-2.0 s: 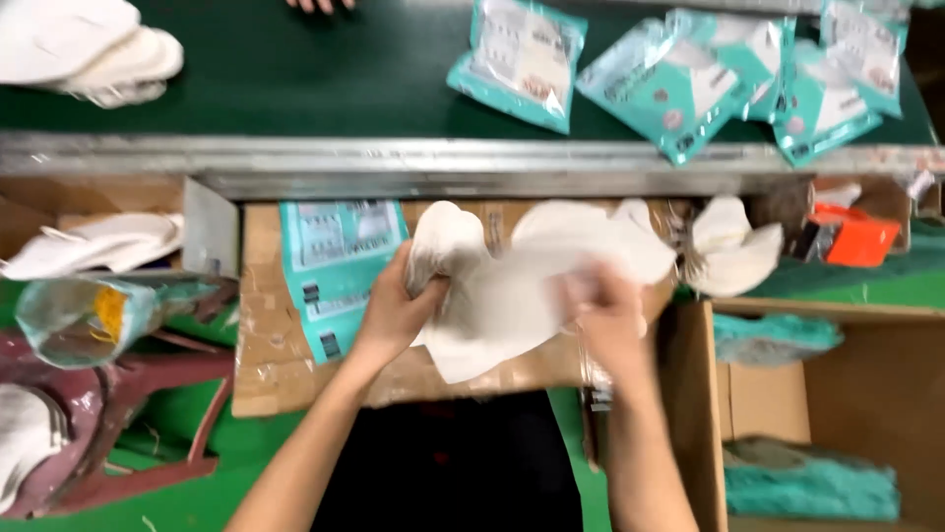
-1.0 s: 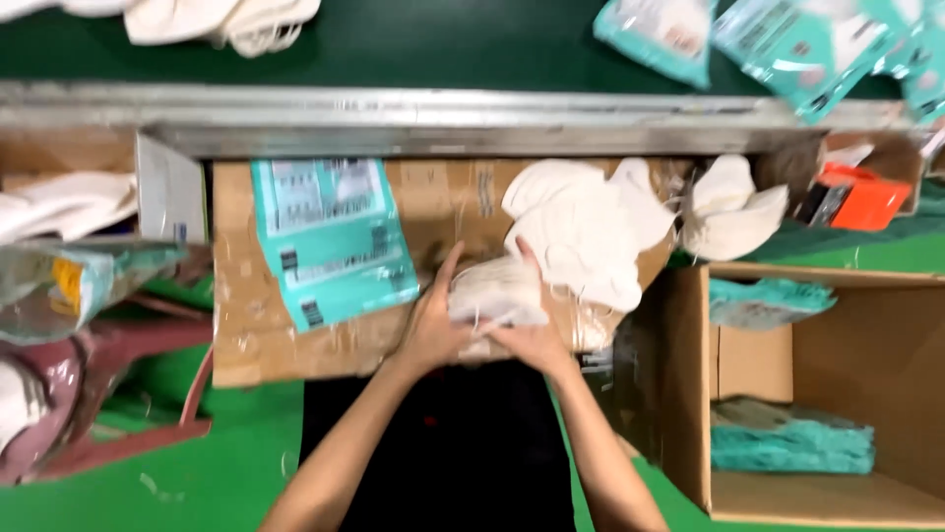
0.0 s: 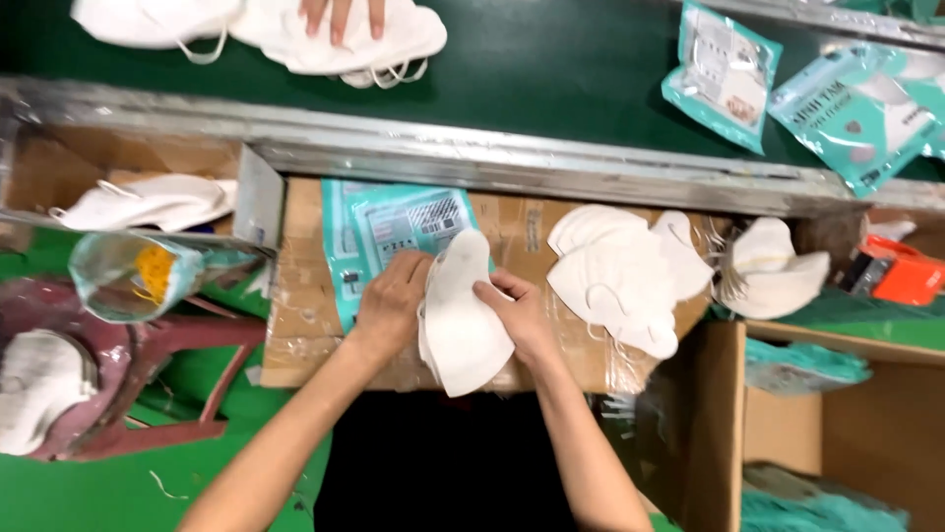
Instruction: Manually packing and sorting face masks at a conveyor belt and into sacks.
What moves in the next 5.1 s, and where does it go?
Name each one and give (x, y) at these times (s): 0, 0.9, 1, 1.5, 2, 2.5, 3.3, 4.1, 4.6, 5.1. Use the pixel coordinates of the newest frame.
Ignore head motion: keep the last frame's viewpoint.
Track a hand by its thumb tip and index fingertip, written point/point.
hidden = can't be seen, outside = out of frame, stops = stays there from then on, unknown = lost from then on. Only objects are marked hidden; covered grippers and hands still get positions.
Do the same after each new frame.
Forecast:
stack of white masks: (464, 313) (475, 304) (473, 274) hidden hidden hidden hidden hidden hidden hidden
teal mask pouch: (413, 244) (437, 229) (471, 258) (489, 345) (533, 356) (518, 367) (544, 355) (580, 347) (558, 85) (550, 99)
stack of white masks: hidden hidden hidden hidden hidden hidden hidden (339, 18) (339, 18) (388, 37)
left hand: (426, 287)/(429, 265) (453, 302)/(442, 287) (477, 325)/(471, 308) (501, 340)/(507, 293) (483, 326)/(479, 313) (493, 337)/(493, 323) (565, 345)/(570, 334) (592, 321)/(586, 308) (510, 15)/outside (356, 63)/(372, 32)
right hand: (479, 291)/(474, 286) (500, 322)/(489, 306) (504, 320)/(493, 308) (525, 343)/(544, 317) (587, 315)/(582, 305) (542, 337)/(543, 330) (577, 354)/(582, 341) (592, 340)/(597, 331) (613, 340)/(610, 342) (560, 316)/(568, 292)

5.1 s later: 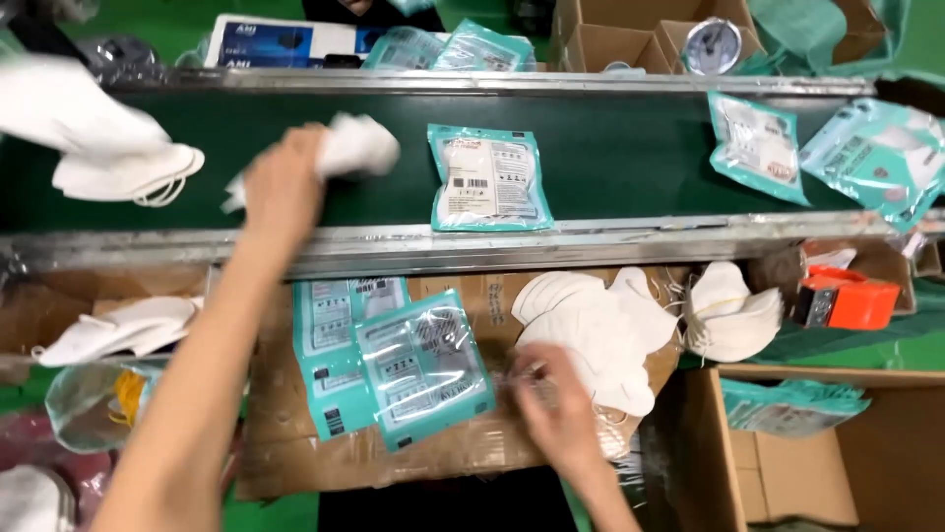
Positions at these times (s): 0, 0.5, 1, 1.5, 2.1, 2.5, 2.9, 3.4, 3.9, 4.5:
stack of white masks: (328, 155) (512, 392) (510, 399) (512, 411) (493, 450) (469, 442) (483, 423) (470, 399) hidden hidden
teal mask pouch: (424, 368) (424, 368) (424, 368) (424, 368) (408, 364) (404, 366) (459, 342) (426, 352) (463, 361) (485, 437)
left hand: (311, 175)/(322, 149) (497, 432)/(463, 334) (508, 440)/(469, 352) (494, 416)/(479, 365) (430, 434)/(439, 417) (434, 417)/(437, 403) (467, 439)/(468, 427) (455, 397)/(440, 376) (505, 482)/(510, 476) (436, 398)/(435, 390)
right hand: (519, 380)/(522, 356) (521, 419)/(536, 361) (504, 432)/(556, 343) (518, 424)/(536, 369) (517, 419)/(524, 397) (482, 409)/(484, 395) (495, 396)/(504, 379) (503, 397)/(518, 369) (503, 403)/(506, 399) (557, 387)/(555, 383)

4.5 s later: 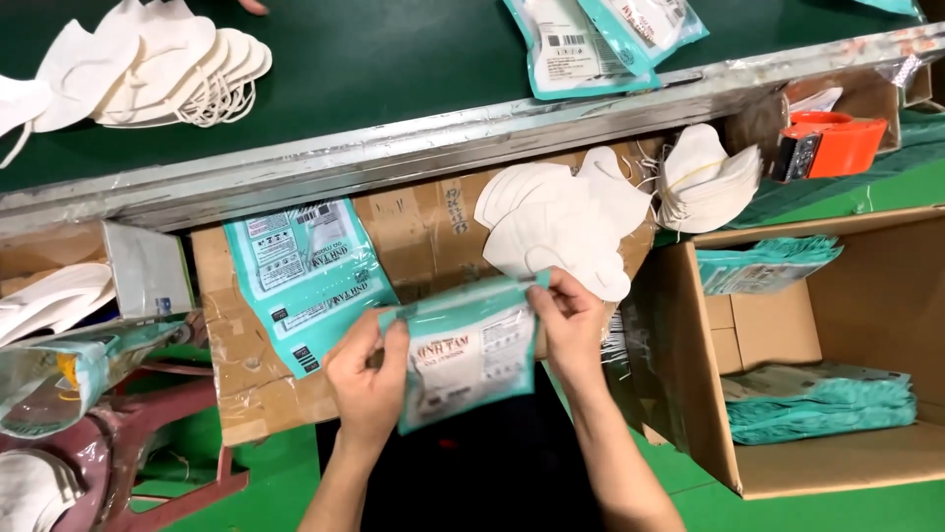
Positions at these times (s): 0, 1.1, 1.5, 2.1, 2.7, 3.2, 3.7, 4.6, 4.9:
teal mask pouch: (465, 352) outside outside stops
stack of white masks: (551, 229) (543, 232) (558, 248) (501, 317) (535, 286) (507, 279) (514, 288) (526, 257) (437, 263)
left hand: (403, 324)/(402, 316) (503, 215)/(472, 190) (555, 243)/(522, 205) (458, 299)/(470, 302) (465, 319)/(422, 228) (487, 304)/(465, 247) (500, 308)/(458, 239) (352, 313)/(351, 297) (319, 292)/(325, 279)
right hand: (531, 292)/(529, 288) (596, 150)/(654, 98) (550, 275)/(597, 242) (532, 317)/(539, 235) (541, 316)/(554, 265) (512, 318)/(552, 229) (509, 313)/(537, 244) (546, 269)/(549, 262) (468, 259)/(474, 242)

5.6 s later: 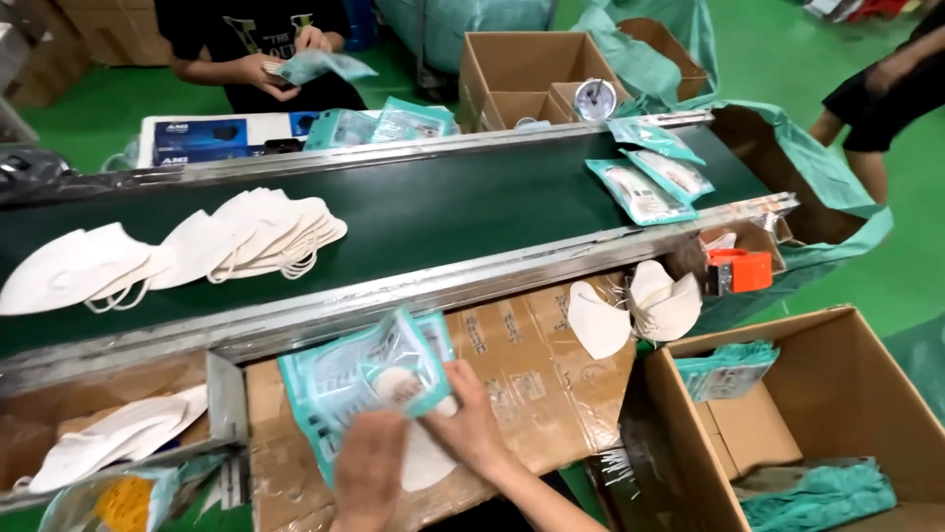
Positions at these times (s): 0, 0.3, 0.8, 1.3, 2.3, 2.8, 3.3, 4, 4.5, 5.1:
stack of white masks: (413, 429) (444, 463) (463, 409) hidden hidden hidden hidden hidden hidden hidden
teal mask pouch: (376, 381) (368, 402) (460, 397) (480, 446) (474, 448) (509, 261) (554, 197) (631, 194) stops
stack of white masks: (251, 236) (251, 236) (251, 236) (251, 236) (251, 236) (273, 234) (360, 263) (552, 388) (542, 404) (488, 445)
left hand: (381, 431)/(381, 422) (387, 444)/(349, 420) (480, 459)/(458, 436) (476, 447)/(471, 420) (449, 443)/(444, 433) (335, 273)/(289, 214) (350, 271)/(362, 242) (541, 440)/(499, 358) (502, 459)/(485, 419) (449, 451)/(456, 421)
right hand: (420, 408)/(423, 387) (451, 423)/(455, 392) (508, 445)/(494, 427) (501, 455)/(503, 429) (497, 413)/(497, 410) (524, 274)/(535, 247) (536, 251)/(531, 197) (538, 425)/(549, 359) (561, 417)/(557, 398) (490, 437)/(493, 413)

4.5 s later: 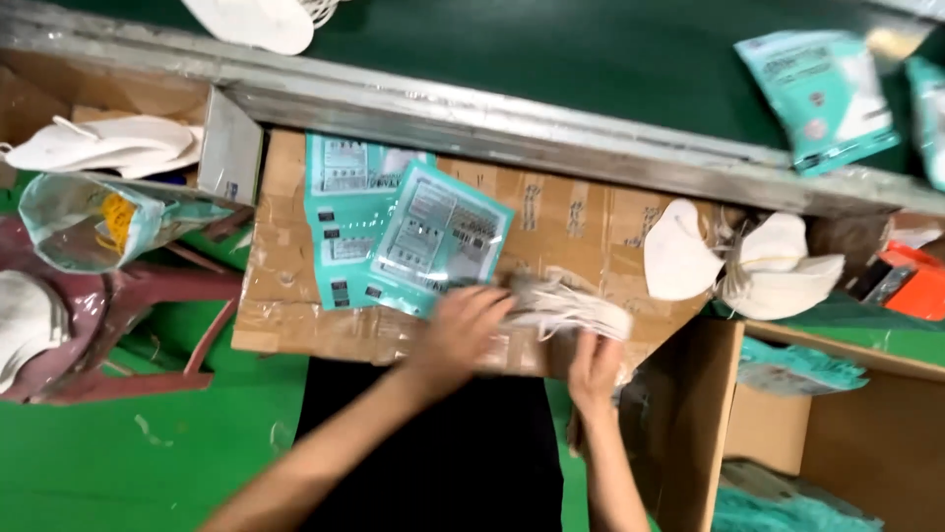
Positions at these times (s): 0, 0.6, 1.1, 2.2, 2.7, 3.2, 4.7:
stack of white masks: (569, 310) (479, 314) (516, 299) hidden hidden hidden hidden
teal mask pouch: (440, 241) (446, 231) (489, 245) (488, 287) (497, 320) (511, 322) (864, 97)
left hand: (500, 340)/(500, 294) (452, 304)/(471, 280) (501, 317)/(502, 306) (493, 313)/(495, 274) (451, 290)/(452, 276) (465, 312)/(470, 297) (305, 188)/(296, 163)
right hand: (583, 324)/(589, 304) (499, 310)/(514, 288) (532, 291)/(545, 280) (525, 319)/(541, 300) (571, 296)/(570, 283) (559, 303)/(555, 299) (419, 220)/(430, 192)

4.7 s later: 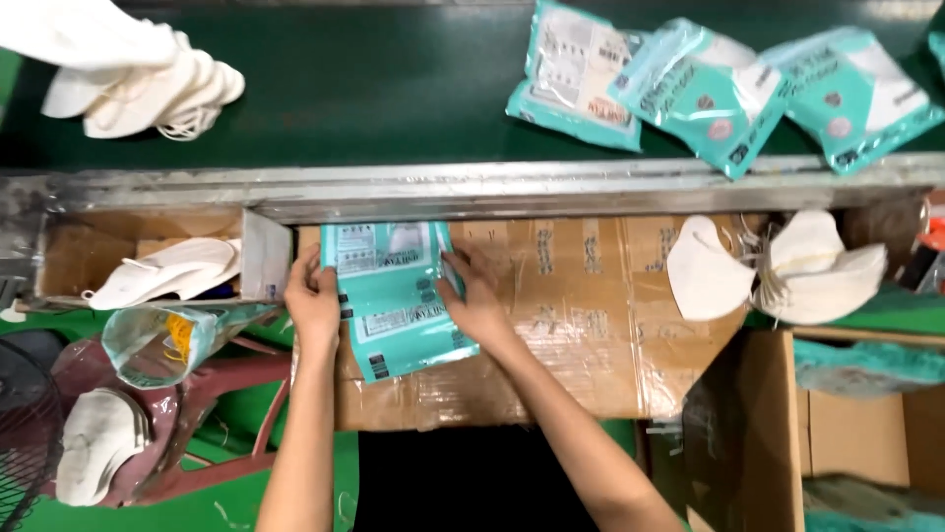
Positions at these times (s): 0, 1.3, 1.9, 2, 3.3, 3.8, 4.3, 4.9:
stack of white masks: (148, 86) (295, 61) (597, 348) (597, 342) (603, 350) (494, 337) (476, 327) (512, 353)
teal mask pouch: (388, 269) (424, 283) (424, 283) (424, 283) (424, 283) (413, 274) (404, 276) (457, 252)
teal mask pouch: (406, 328) (438, 350) stops
left hand: (331, 272)/(320, 250) (340, 86)/(341, 59) (574, 388)/(540, 282) (573, 381)/(550, 291) (560, 382)/(542, 327) (441, 322)/(443, 295) (444, 312)/(448, 294) (462, 346)/(451, 326)
right hand: (438, 286)/(444, 257) (538, 297)/(532, 274) (600, 366)/(644, 300) (584, 368)/(647, 294) (634, 358)/(632, 346) (532, 320)/(539, 305) (496, 300)/(499, 283) (521, 324)/(531, 318)

